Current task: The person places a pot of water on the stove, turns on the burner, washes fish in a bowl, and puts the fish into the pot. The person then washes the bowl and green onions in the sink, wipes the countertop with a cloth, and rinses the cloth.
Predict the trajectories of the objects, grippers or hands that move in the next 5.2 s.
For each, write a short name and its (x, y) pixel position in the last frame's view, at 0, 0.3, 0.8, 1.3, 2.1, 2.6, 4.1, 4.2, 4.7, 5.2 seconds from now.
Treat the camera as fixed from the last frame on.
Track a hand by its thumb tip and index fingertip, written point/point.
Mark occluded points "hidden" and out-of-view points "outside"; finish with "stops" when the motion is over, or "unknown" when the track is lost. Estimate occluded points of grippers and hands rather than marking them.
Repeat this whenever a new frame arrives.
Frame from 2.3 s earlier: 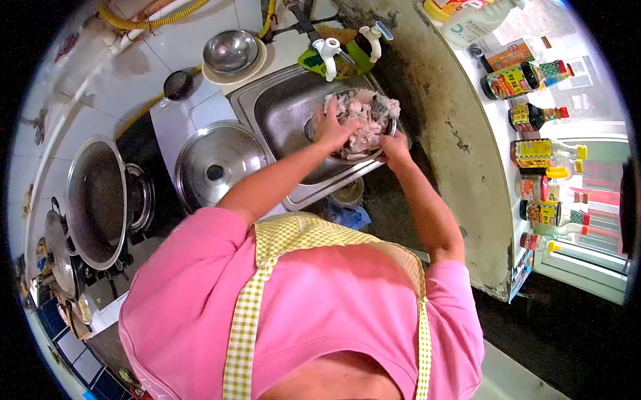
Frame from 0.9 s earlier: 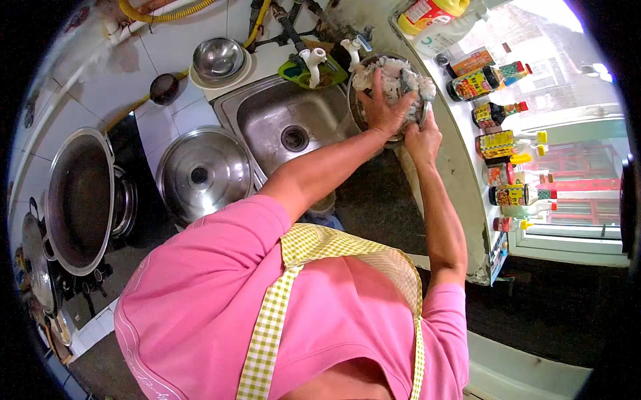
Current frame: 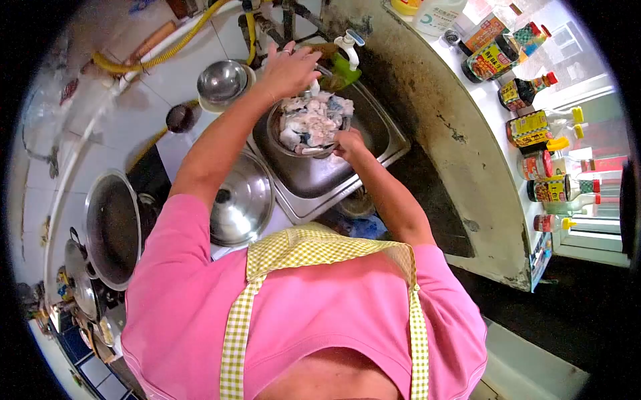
stainless steel mixing bowl: (309, 124) (292, 108) (304, 108) (299, 105) (306, 106) (311, 114) (366, 112) (365, 111) (366, 120) (387, 127)
pile of raw fish pieces: (314, 121) (296, 108) (308, 106) (305, 104) (314, 105) (315, 112) (370, 100) (369, 98) (369, 109) (391, 125)
left hand: (317, 68)/(316, 52) (327, 62)/(320, 61) (343, 67)/(325, 69) (342, 67)/(326, 70) (337, 62)/(328, 55) (328, 76)/(339, 51) (395, 109)/(364, 83) (394, 107)/(362, 83) (402, 113)/(379, 89) (301, 156)/(302, 153)
right hand: (335, 137)/(334, 130) (314, 121)/(314, 116) (323, 120)/(324, 116) (314, 117)/(314, 116) (319, 120)/(321, 116) (332, 124)/(333, 122) (398, 130)/(405, 107) (398, 130)/(406, 106) (396, 134)/(396, 126) (410, 155)/(412, 149)

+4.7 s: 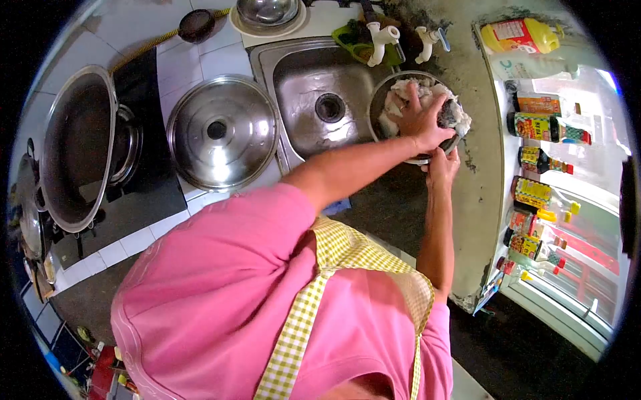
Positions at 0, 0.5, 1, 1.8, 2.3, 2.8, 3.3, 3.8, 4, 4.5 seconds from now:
stainless steel mixing bowl: (414, 117) (423, 130) (416, 137) (433, 119) (451, 109) (407, 121) (384, 149) (79, 118) (59, 153) (65, 139)
pile of raw fish pieces: (423, 110) (425, 130) (414, 140) (445, 111) (468, 102) (415, 117) (387, 135) (82, 106) (61, 136) (68, 128)
left hand: (454, 133)/(443, 99) (317, 115)/(318, 112) (317, 145)/(319, 141) (457, 143)/(452, 101) (480, 144)/(478, 95) (444, 154)/(446, 110) (224, 147)/(222, 141) (57, 248)/(58, 247) (43, 227)/(38, 230) (40, 217)/(41, 215)
right hand: (436, 145)/(438, 137) (433, 165)/(436, 160) (427, 168)/(429, 165) (451, 157)/(459, 144) (473, 157)/(482, 146) (423, 163)/(429, 158) (409, 184)/(413, 174) (124, 100)/(129, 86) (69, 130)/(68, 122) (59, 116)/(58, 98)

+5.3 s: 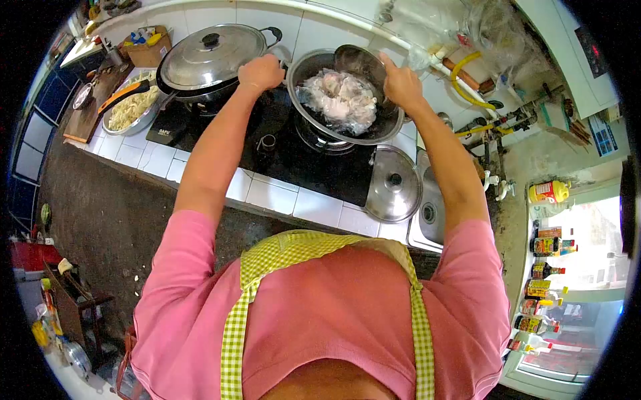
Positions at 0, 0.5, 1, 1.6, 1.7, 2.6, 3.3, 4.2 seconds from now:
stainless steel mixing bowl: (362, 70) (388, 57) (359, 55) (422, 74) (434, 86) (460, 202) (450, 207) (447, 217)
left hand: (281, 72)/(272, 70) (294, 59)/(287, 56) (303, 74)/(301, 69) (327, 104)/(333, 98) (324, 109)/(331, 102) (451, 208)/(447, 204) (440, 209)/(437, 208) (444, 220)/(441, 220)
right hand: (391, 78)/(383, 54) (425, 78)/(420, 48) (390, 73)/(388, 45) (451, 100)/(462, 81) (455, 116)/(463, 106) (472, 217)/(468, 213) (499, 190)/(493, 186) (503, 144)/(506, 138)

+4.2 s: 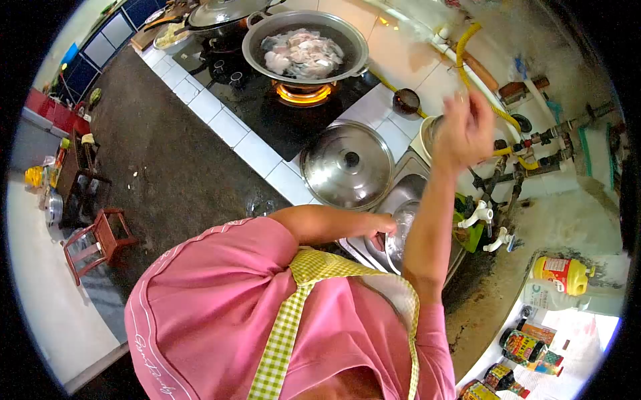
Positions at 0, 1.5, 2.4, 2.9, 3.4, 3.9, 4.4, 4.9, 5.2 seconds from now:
stainless steel mixing bowl: (404, 236) (421, 234) (430, 237) (420, 237) (429, 242) (430, 245) (415, 241) (430, 239) (429, 244)
tan fibrous dish scrubber: hidden (505, 226) (417, 251) (429, 252) (436, 229) (435, 215) (425, 246) (433, 226) (422, 255)
left hand: (395, 236)/(394, 237) (409, 230)/(406, 228) (415, 236)/(416, 230) (439, 251)/(446, 235) (442, 215)/(430, 223) (435, 216)/(439, 221) (413, 213)/(417, 222) (430, 208)/(431, 216) (445, 238)/(439, 238)
right hand: (460, 97)/(468, 90) (504, 235)/(508, 237) (426, 263)/(425, 260) (435, 251)/(432, 251) (439, 241)/(441, 242) (442, 229)/(442, 225) (438, 253)/(430, 248) (437, 245)/(445, 239) (442, 256)/(439, 257)

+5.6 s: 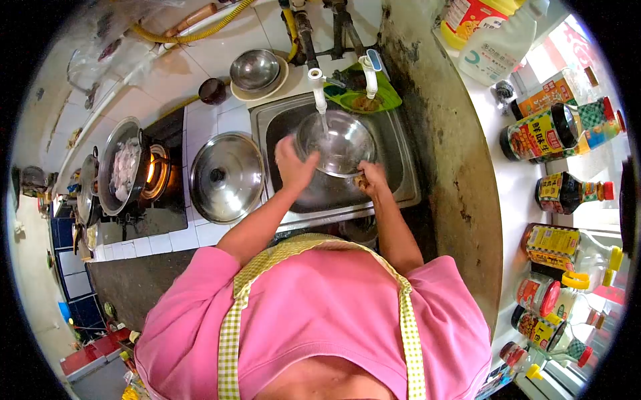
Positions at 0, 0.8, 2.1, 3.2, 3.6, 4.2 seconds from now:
stainless steel mixing bowl: (335, 143) (338, 145) (337, 135) (331, 145) (322, 137) (317, 143)
tan fibrous dish scrubber: (361, 181) (312, 118) (374, 161) (370, 150) (382, 138) (359, 93)
left hand: (319, 155)/(311, 145) (319, 167)/(324, 162) (314, 130)/(329, 112) (308, 149)/(307, 158) (292, 149)/(287, 126) (287, 156)/(290, 128)
right hand: (359, 164)/(360, 167) (312, 125)/(314, 117) (369, 150)/(366, 151) (364, 145)/(367, 145) (381, 134)/(392, 131) (350, 138)/(347, 118)

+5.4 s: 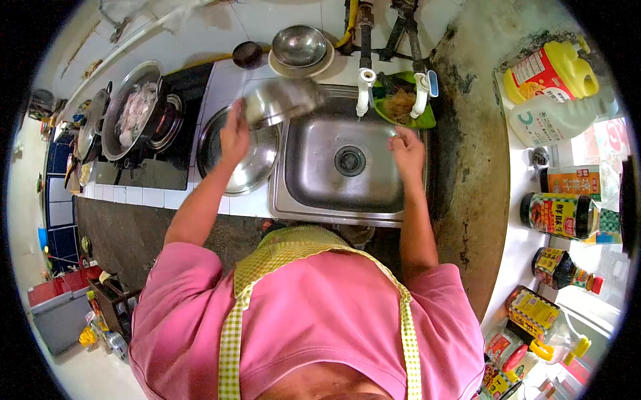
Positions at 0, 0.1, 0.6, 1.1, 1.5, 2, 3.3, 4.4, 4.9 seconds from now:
stainless steel mixing bowl: (282, 102) (276, 62) (298, 42) (308, 51) (291, 42) (265, 37) (287, 42) (284, 46) (284, 46)
left hand: (249, 119)/(242, 100) (253, 86)/(252, 83) (293, 50)/(297, 62) (287, 65)/(297, 71) (271, 61)/(283, 65) (243, 58)/(257, 63) (268, 47)/(285, 62) (270, 183)/(278, 165) (288, 163)/(288, 158)
right hand: (396, 138)/(395, 129) (387, 146)/(385, 139) (383, 179)/(381, 177) (379, 155)/(376, 151) (342, 144)/(338, 141) (293, 78)/(302, 64) (331, 244)/(335, 242) (300, 200)/(299, 186) (374, 281)/(375, 281)

